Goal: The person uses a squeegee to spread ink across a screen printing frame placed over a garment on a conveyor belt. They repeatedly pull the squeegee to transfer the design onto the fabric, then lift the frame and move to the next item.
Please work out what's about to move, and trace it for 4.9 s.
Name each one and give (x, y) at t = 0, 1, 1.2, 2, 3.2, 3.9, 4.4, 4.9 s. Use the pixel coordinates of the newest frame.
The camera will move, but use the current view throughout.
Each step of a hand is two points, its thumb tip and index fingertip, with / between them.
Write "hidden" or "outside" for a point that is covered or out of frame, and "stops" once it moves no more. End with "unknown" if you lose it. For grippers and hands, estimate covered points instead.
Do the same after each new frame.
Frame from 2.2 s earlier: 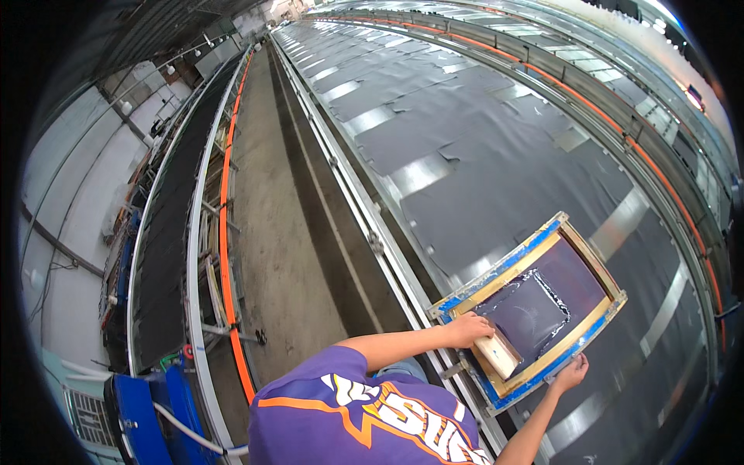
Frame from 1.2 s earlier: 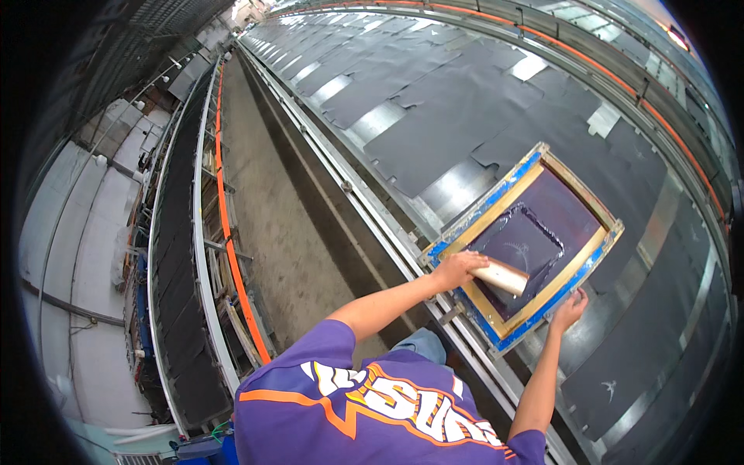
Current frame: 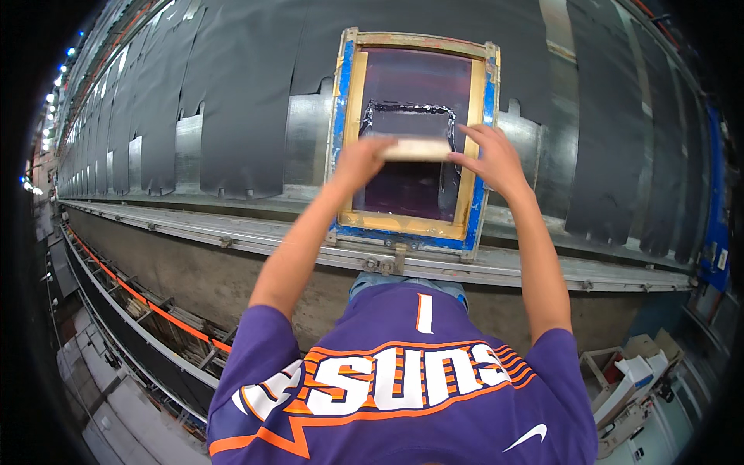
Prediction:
wooden screen printing frame with blue tape: (414, 139) (414, 139) (414, 139) (269, 131) (247, 136) (247, 136) (224, 132) (180, 142)
wooden squeegee: (413, 149) (412, 190) (410, 198) (269, 192) (255, 172) (255, 182) (217, 188) (171, 192)
left hand: (379, 158)/(394, 141) (379, 191)/(396, 181) (376, 203)/(392, 188) (252, 209)/(256, 189) (237, 178)/(245, 165) (238, 187)/(244, 174) (209, 203)/(209, 185) (165, 204)/(164, 190)
right hand: (455, 153)/(463, 127) (440, 207)/(438, 187) (482, 164)/(500, 151) (341, 116)/(346, 112) (278, 175)/(270, 163) (315, 132)/(328, 118) (268, 109)/(276, 106) (197, 133)/(202, 130)

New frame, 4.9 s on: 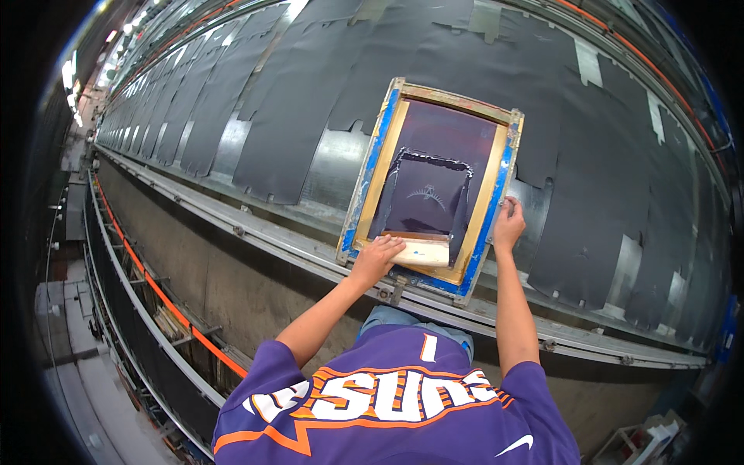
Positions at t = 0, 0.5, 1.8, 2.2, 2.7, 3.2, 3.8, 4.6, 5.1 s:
wooden screen printing frame with blue tape: (434, 184) (435, 187) (435, 187) (399, 171) (298, 151) (288, 149) (288, 149) (315, 156) (257, 143)
wooden squeegee: (417, 250) (432, 192) (421, 236) (381, 227) (278, 198) (288, 164) (284, 166) (287, 194) (230, 181)
left hand: (390, 261)/(404, 242) (402, 195)/(416, 183) (393, 239)/(410, 225) (355, 236)/(367, 219) (262, 210)/(268, 193) (271, 169)/(279, 159) (269, 168)/(279, 159) (275, 198)/(280, 189) (221, 190)/(225, 178)
right hand: (507, 201)/(507, 200) (468, 201)/(472, 184) (505, 201)/(511, 196) (478, 174)/(482, 171) (349, 154)/(353, 152) (321, 161)/(329, 143) (299, 175)/(298, 162) (363, 153)/(371, 149) (289, 132)/(295, 130)

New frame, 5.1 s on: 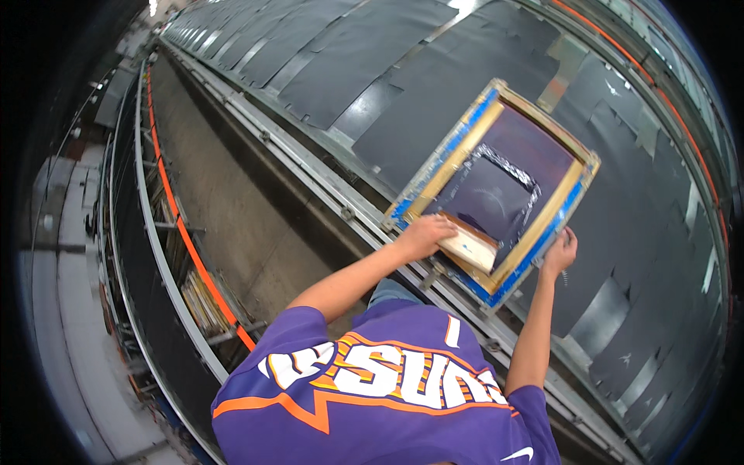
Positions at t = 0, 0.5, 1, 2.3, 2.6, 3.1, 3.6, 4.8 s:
wooden screen printing frame with blue tape: (494, 193) (443, 154) (442, 150) (447, 158) (447, 152) (356, 91) (356, 97) (353, 101)
wooden squeegee: (465, 244) (399, 205) (443, 144) (419, 195) (407, 192) (324, 127) (312, 128) (300, 133)
left hand: (437, 242)/(456, 233) (373, 201)/(389, 191) (418, 141)/(435, 135) (398, 190)/(414, 183) (385, 192)/(400, 180) (305, 134)/(317, 121) (296, 132)/(307, 120) (285, 134)/(297, 125)
right hand: (563, 230)/(565, 228) (507, 190)/(509, 190) (467, 161)/(476, 147) (509, 193)/(517, 192) (521, 178)/(525, 178) (405, 105)/(412, 107) (402, 110)/(409, 109) (394, 113)/(405, 112)

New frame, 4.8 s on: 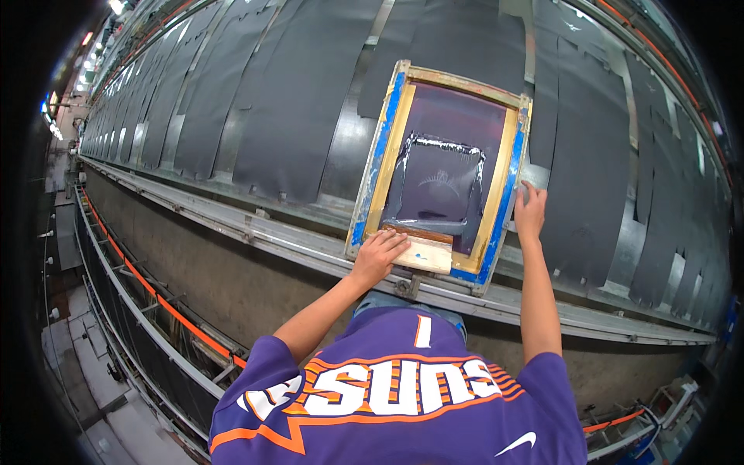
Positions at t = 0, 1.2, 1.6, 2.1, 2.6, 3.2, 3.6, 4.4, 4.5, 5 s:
wooden screen printing frame with blue tape: (443, 174) (444, 168) (444, 168) (405, 152) (294, 139) (287, 139) (287, 139) (287, 139) (295, 142) (230, 133)
wooden squeegee: (418, 251) (444, 203) (438, 235) (391, 229) (279, 201) (294, 127) (285, 180) (284, 185) (285, 188) (222, 177)
left hand: (392, 258)/(409, 242) (423, 200)/(432, 193) (408, 232)/(423, 224) (366, 237)/(377, 221) (259, 208)/(269, 193) (275, 134)/(288, 125) (267, 175)/(278, 169) (266, 188)/(276, 177) (269, 193)/(278, 180) (212, 187)/(217, 172)
right hand: (519, 190)/(525, 183) (474, 219)/(470, 201) (506, 204)/(518, 194) (492, 156)/(493, 155) (354, 136)/(359, 135) (309, 135)/(310, 122) (308, 183)/(302, 172) (350, 146)/(366, 137) (369, 138)/(379, 135) (279, 120)/(286, 119)

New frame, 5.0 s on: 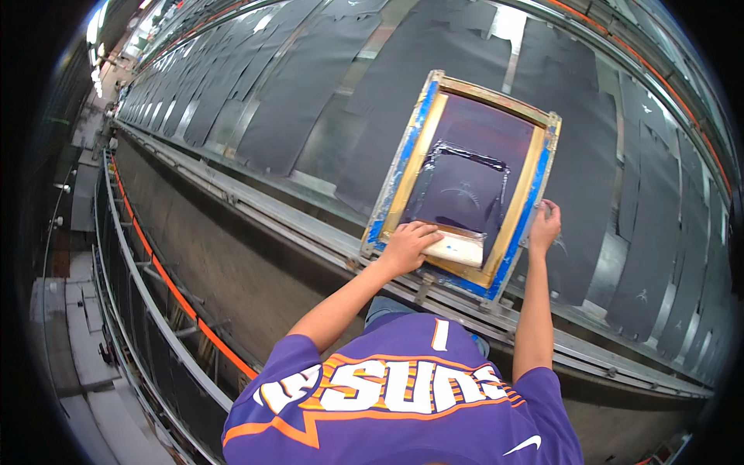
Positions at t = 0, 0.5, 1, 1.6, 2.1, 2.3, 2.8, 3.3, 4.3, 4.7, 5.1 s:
wooden screen printing frame with blue tape: (465, 185) (421, 175) (423, 170) (423, 170) (425, 175) (424, 173) (305, 134) (298, 137) (295, 134) (304, 137) (287, 129)
wooden squeegee: (451, 245) (389, 250) (427, 163) (426, 168) (406, 217) (401, 220) (284, 176) (276, 176) (293, 138) (282, 168) (258, 164)
left hand: (422, 251)/(442, 235) (365, 241)/(384, 231) (401, 159)/(418, 155) (399, 165)/(413, 160) (380, 216)/(395, 205) (373, 224)/(388, 210) (268, 187)/(277, 170) (262, 178)/(272, 168) (279, 139)/(289, 132) (266, 169)/(277, 159) (245, 172)/(252, 158)
right hand: (544, 203)/(545, 202) (497, 191)/(500, 190) (448, 176)/(448, 163) (446, 185)/(443, 173) (495, 192)/(506, 188) (503, 181)/(508, 180) (356, 135)/(362, 134) (340, 140)/(351, 137) (305, 149)/(305, 137) (344, 141)/(357, 138) (325, 117)/(332, 118)

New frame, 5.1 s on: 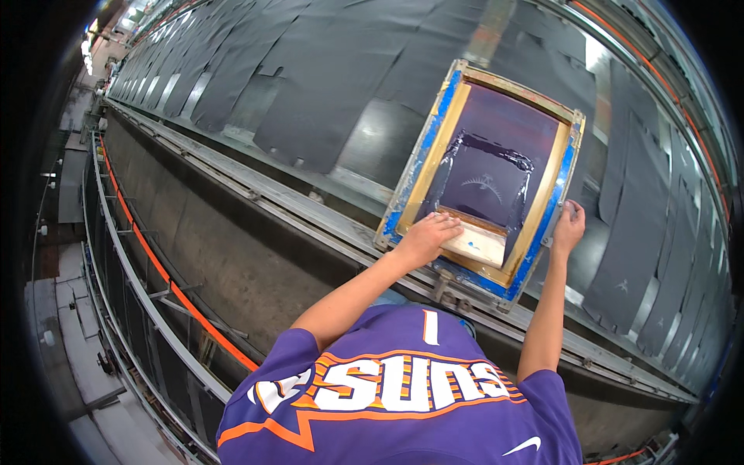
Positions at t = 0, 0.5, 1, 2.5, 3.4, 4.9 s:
wooden screen printing frame with blue tape: (484, 180) (336, 122) (336, 123) (331, 119) (253, 98) (239, 99)
wooden squeegee: (471, 239) (311, 167) (298, 174) (314, 162) (229, 134) (243, 89)
left hand: (436, 242)/(458, 227) (284, 175)/(298, 159) (273, 184)/(286, 168) (297, 155)/(308, 149) (217, 143)/(224, 129) (232, 92)/(238, 87)
right hand: (566, 201)/(566, 202) (396, 132)/(400, 128) (387, 131)/(393, 128) (326, 176)/(337, 158) (286, 96)/(292, 95) (250, 97)/(251, 87)

